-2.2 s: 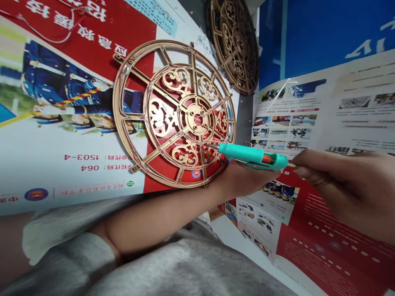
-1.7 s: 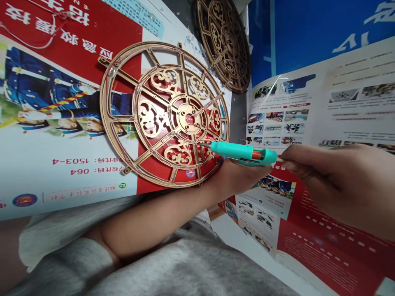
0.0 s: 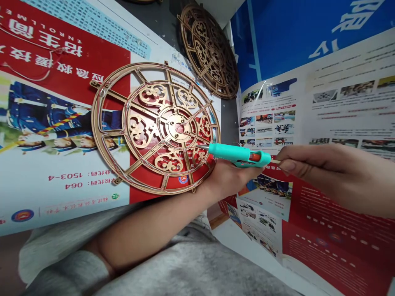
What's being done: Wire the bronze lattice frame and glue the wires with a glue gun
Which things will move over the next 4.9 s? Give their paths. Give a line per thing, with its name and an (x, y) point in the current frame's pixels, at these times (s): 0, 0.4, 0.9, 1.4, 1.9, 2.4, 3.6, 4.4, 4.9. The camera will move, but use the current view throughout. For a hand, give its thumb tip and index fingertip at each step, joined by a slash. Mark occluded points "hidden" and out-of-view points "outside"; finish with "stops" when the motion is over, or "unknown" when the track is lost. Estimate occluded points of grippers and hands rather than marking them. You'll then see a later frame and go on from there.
teal glue gun: (238, 155) (234, 156) (233, 154) (232, 153) (233, 157) (244, 154) (252, 87) (240, 88) (236, 88)
round bronze lattice frame with wires: (164, 127) (164, 127) (164, 127) (164, 127) (164, 127) (164, 127) (167, 135) (111, 142) (129, 138)
thin wooden stick: hidden (293, 161) (261, 132) (243, 114) (230, 103) (260, 89) stops
left hand: (270, 165)/(258, 167) (271, 165)/(253, 175) (267, 164)/(251, 172) (270, 158)/(258, 169) (268, 163)/(259, 164) (266, 170)/(257, 152) (126, 101)/(78, 104) outside (10, 76)/outside

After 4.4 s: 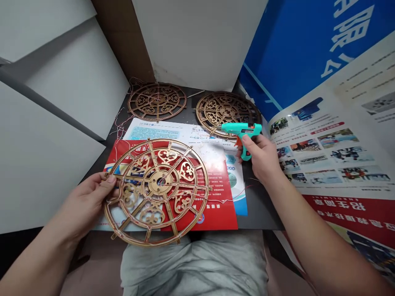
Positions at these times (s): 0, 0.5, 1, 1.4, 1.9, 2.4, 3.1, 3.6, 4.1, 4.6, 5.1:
teal glue gun: (242, 132) (239, 133) (238, 125) (235, 116) (261, 107) (370, 103) (234, 131) (224, 136) stops
round bronze lattice frame with wires: (159, 187) (167, 184) (176, 183) (182, 182) (186, 183) (212, 205) stops
red and white printed brochure: (170, 173) (170, 173) (170, 173) (170, 173) (170, 173) (174, 177) (194, 186) (189, 186) (189, 182) stops
left hand: (126, 174)/(120, 181) (132, 170)/(129, 180) unknown
right hand: (244, 135)/(242, 139) (241, 136)/(243, 140) (238, 129)/(242, 130) (234, 118)/(238, 119) (263, 112)/(266, 112) (385, 116)/(357, 111) (236, 133)/(236, 135) (226, 139)/(228, 138) (226, 139)/(228, 137) (227, 139)/(229, 139) (225, 140)/(228, 141)

